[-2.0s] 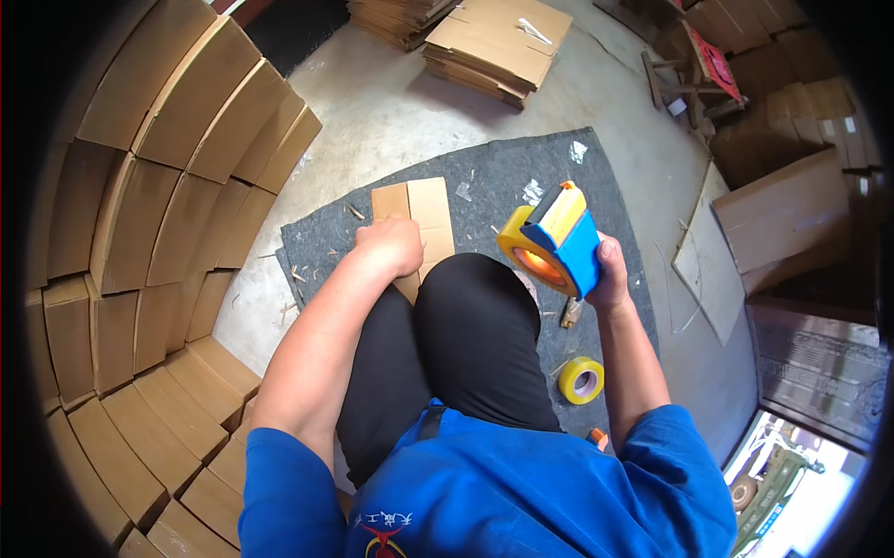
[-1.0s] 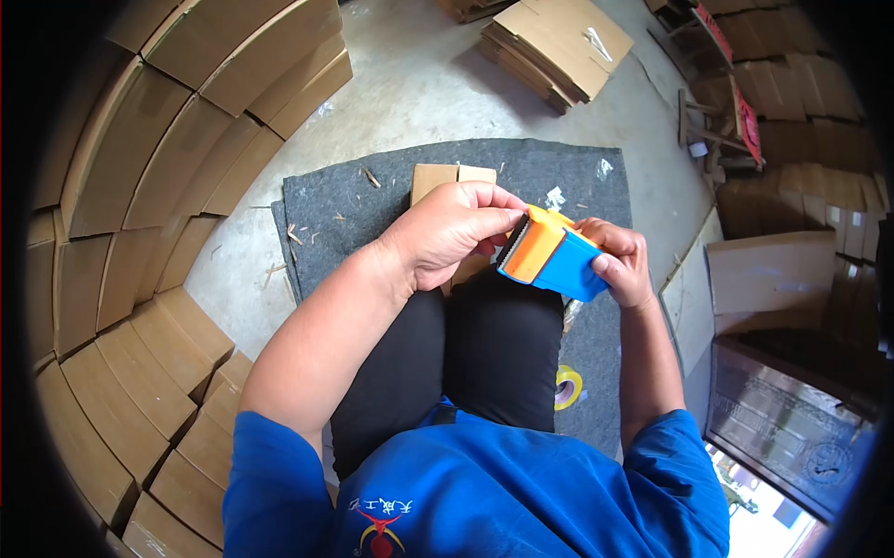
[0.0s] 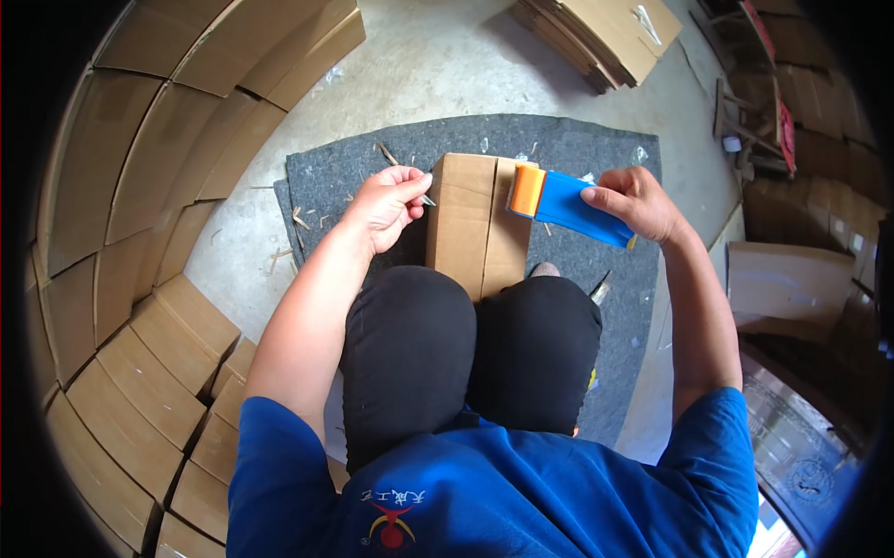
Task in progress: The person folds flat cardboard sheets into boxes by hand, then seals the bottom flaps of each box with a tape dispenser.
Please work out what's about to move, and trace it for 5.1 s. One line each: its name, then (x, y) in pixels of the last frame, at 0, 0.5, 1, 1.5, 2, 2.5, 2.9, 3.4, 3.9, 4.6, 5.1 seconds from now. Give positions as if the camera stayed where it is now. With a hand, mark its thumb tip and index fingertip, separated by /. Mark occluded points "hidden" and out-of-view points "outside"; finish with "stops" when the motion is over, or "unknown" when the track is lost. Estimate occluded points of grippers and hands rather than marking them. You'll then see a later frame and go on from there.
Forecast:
blue and orange tape dispenser: (567, 204) (562, 201) (571, 219) (557, 200) (555, 200) (559, 200) (623, 213) (579, 203) (591, 225) (607, 246) (616, 278)
folded cardboard box: (479, 223) (480, 220) (478, 222) (477, 222) (479, 222) (483, 229) (488, 225) (486, 223) (486, 223) (480, 229) (476, 243)
left hand: (427, 173)/(423, 179) (432, 176)/(430, 177) (413, 171)/(406, 168) (435, 177)/(432, 173) (422, 159)/(409, 142) (513, 161)/(502, 159) (515, 159)/(499, 158) (512, 159)/(499, 158) (510, 162)/(496, 162) (513, 140)/(480, 147) (495, 113)/(480, 114)
right hand: (582, 194)/(603, 211) (582, 192)/(600, 210) (599, 209)/(614, 225) (568, 186)/(591, 204) (569, 189)/(594, 209) (574, 194)/(595, 212) (634, 206)/(648, 217) (579, 190)/(598, 196) (555, 207)/(563, 175) (581, 234)/(593, 226) (626, 283)/(630, 269)

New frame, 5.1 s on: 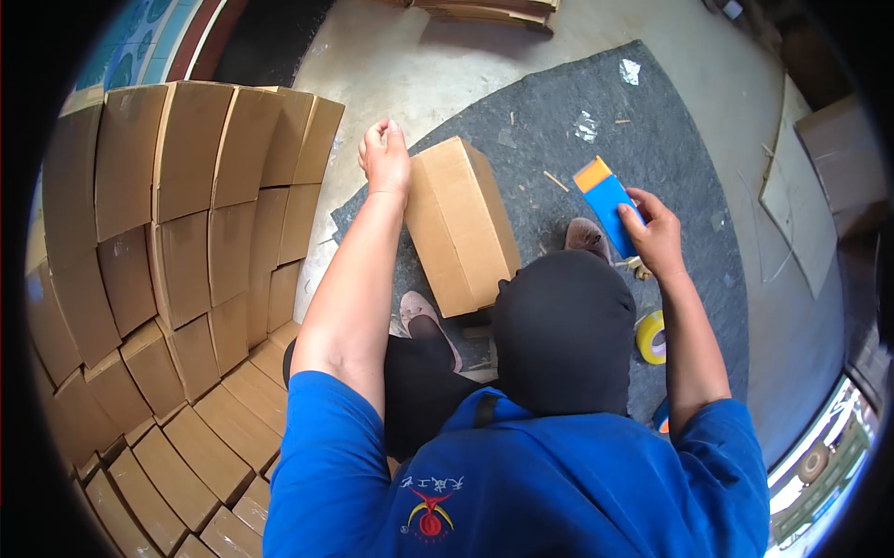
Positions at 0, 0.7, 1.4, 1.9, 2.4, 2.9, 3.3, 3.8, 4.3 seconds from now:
blue and orange tape dispenser: (610, 206) (480, 325) (499, 321) (529, 285) (539, 271) (537, 275) (590, 257) (577, 276) (559, 285)
folded cardboard box: (458, 226) (441, 232) (441, 232) (441, 232) (474, 214) (452, 232) (455, 225) (459, 217) (458, 216)
left hand: (394, 126)/(397, 130) (341, 300)/(417, 282) (452, 293)/(465, 290) (404, 280)/(409, 283) (444, 273)/(440, 278) (507, 308)/(462, 260) unknown
right hand: (621, 208)/(627, 190) (499, 326)/(493, 284) (501, 317)/(508, 293) (525, 283)/(534, 256) (535, 268)/(543, 242) (529, 275)/(537, 250) (583, 256)/(589, 231) (522, 283)/(513, 243) (519, 321)/(520, 308)

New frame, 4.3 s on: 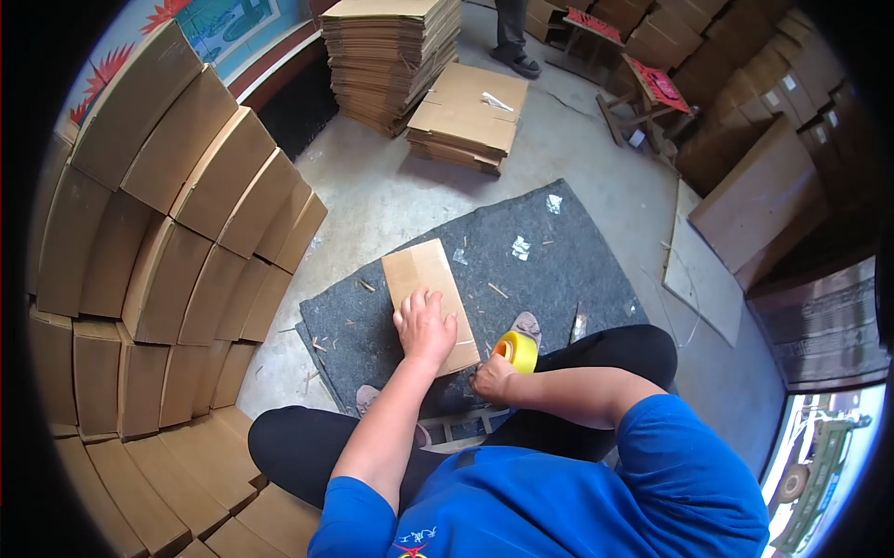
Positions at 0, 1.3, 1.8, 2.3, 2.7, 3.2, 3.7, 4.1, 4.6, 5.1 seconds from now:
blue and orange tape dispenser: (513, 356) (502, 301) (462, 329) (446, 323) (440, 320) (437, 323) (444, 320) (445, 320) (442, 320) (533, 298)
folded cardboard box: (429, 306) (441, 317) (441, 317) (441, 317) (441, 317) (441, 317) (445, 319) (441, 322) stops
left hand: (452, 317)/(437, 294) (403, 304)/(421, 307) (401, 313)/(426, 316) (349, 319)/(350, 322) (354, 316)/(352, 319) (361, 338)/(342, 352) (385, 315)/(375, 315) (383, 317)/(371, 314) (439, 357)/(403, 308) (440, 355)/(412, 310)
right hand: (482, 389)/(480, 381) (509, 300)/(504, 276) (470, 324)/(464, 308) (433, 316)/(443, 299) (423, 313)/(435, 300) (422, 314)/(435, 302) (422, 314)/(438, 299) (426, 311)/(438, 301) (431, 309)/(435, 301) (527, 291)/(529, 282)

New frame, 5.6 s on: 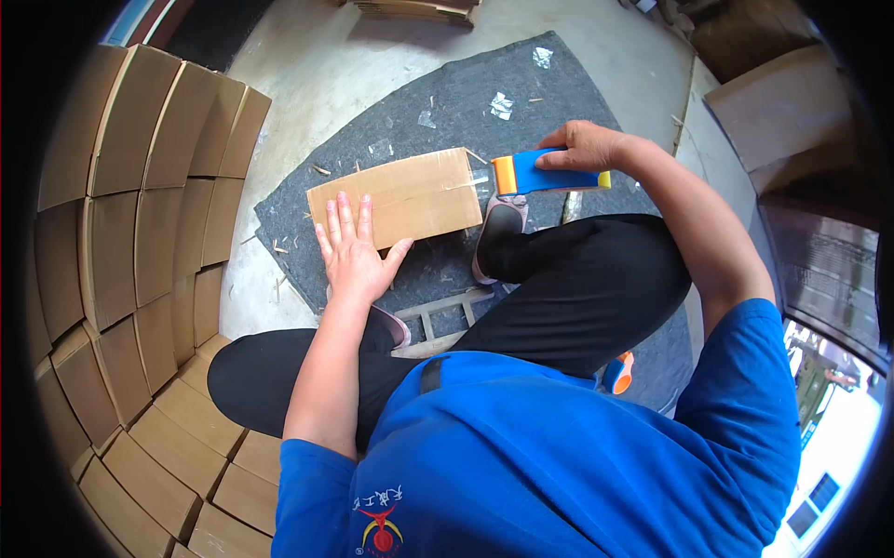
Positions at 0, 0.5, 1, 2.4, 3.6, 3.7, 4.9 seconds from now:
left hand: (405, 245)/(366, 194) (498, 212)/(482, 163) (478, 205)/(476, 166) (467, 222)/(457, 185) (112, 330)/(86, 273) (74, 370)/(45, 323) unknown
right hand: (538, 164)/(540, 148) (546, 164)/(545, 150) (558, 166)/(558, 151) (470, 157)/(475, 160) outside unknown

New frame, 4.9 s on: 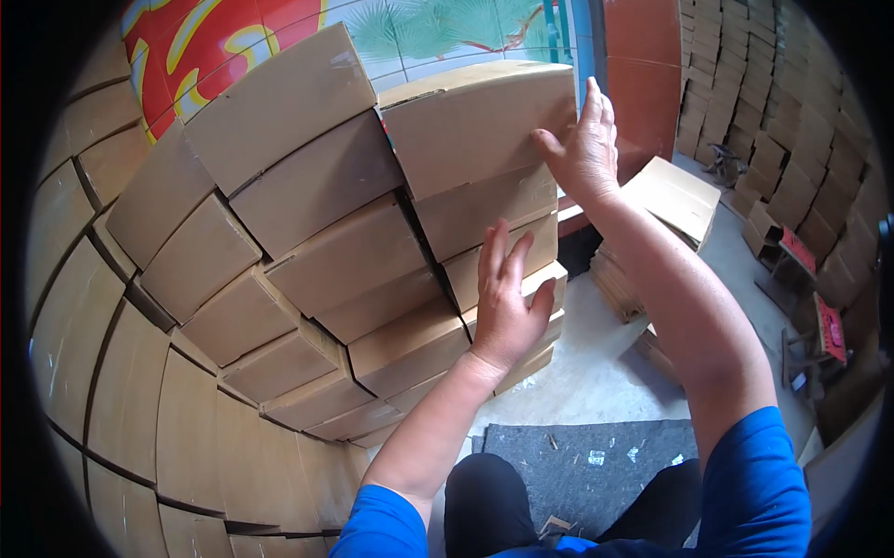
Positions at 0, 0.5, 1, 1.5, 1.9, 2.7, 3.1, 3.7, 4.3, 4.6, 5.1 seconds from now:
white plastic strap: hidden hidden (715, 330) (715, 330) (715, 330) (715, 330) (713, 328) (726, 385) (692, 296) (672, 305) (661, 309)
left hand: (546, 281)/(528, 236) (545, 370)/(539, 343) (595, 435)/(595, 419) (627, 460)/(631, 443) (630, 474)/(635, 457) (619, 420)/(623, 407) (618, 389)/(615, 377) (674, 364)/(675, 353) (662, 333)/(650, 326) (661, 344)/(649, 335) (664, 343)/(652, 336)
right hand: (541, 132)/(595, 81) (477, 182)/(486, 162) (645, 449)/(651, 446) (677, 476)/(681, 471) (668, 493)/(670, 480) (705, 364)/(712, 358) (715, 332)/(718, 330) (740, 402)/(739, 401) (706, 310)/(705, 308) (681, 310)/(682, 311) (652, 308)/(651, 312)

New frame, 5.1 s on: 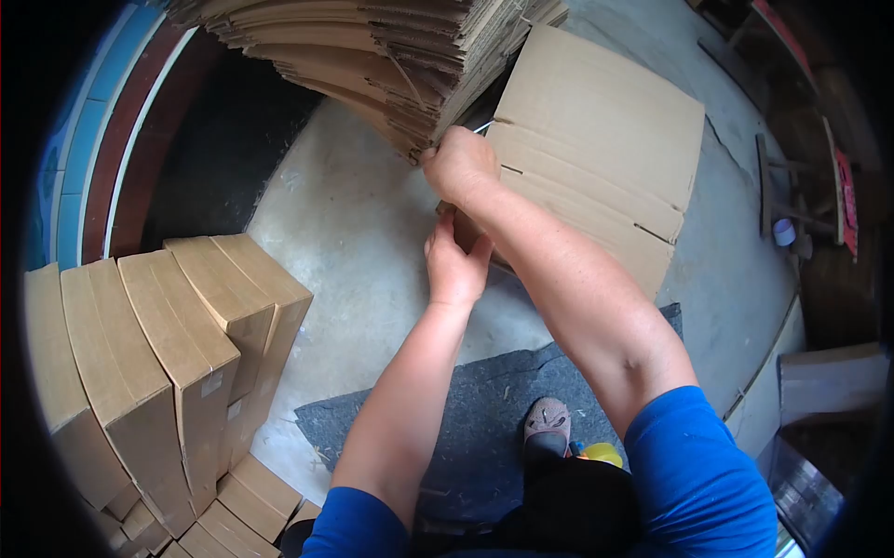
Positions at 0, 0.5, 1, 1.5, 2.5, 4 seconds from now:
white plastic strap: (479, 130) (388, 249) (393, 223) (398, 201) stops
bunch of flat cardboard sheets: (587, 160) (587, 160) (598, 189) (596, 194) (431, 489) (437, 479)
left hand: (494, 230)/(464, 210) (495, 239)/(456, 208) (451, 178)/(457, 188) (509, 241)/(470, 226) (367, 511)/(360, 481) (403, 503)/(386, 489)
right hand: (433, 154)/(442, 158) (358, 334)/(356, 332) (671, 289)/(661, 274) (648, 274)/(647, 263) (490, 530)/(506, 500) outside

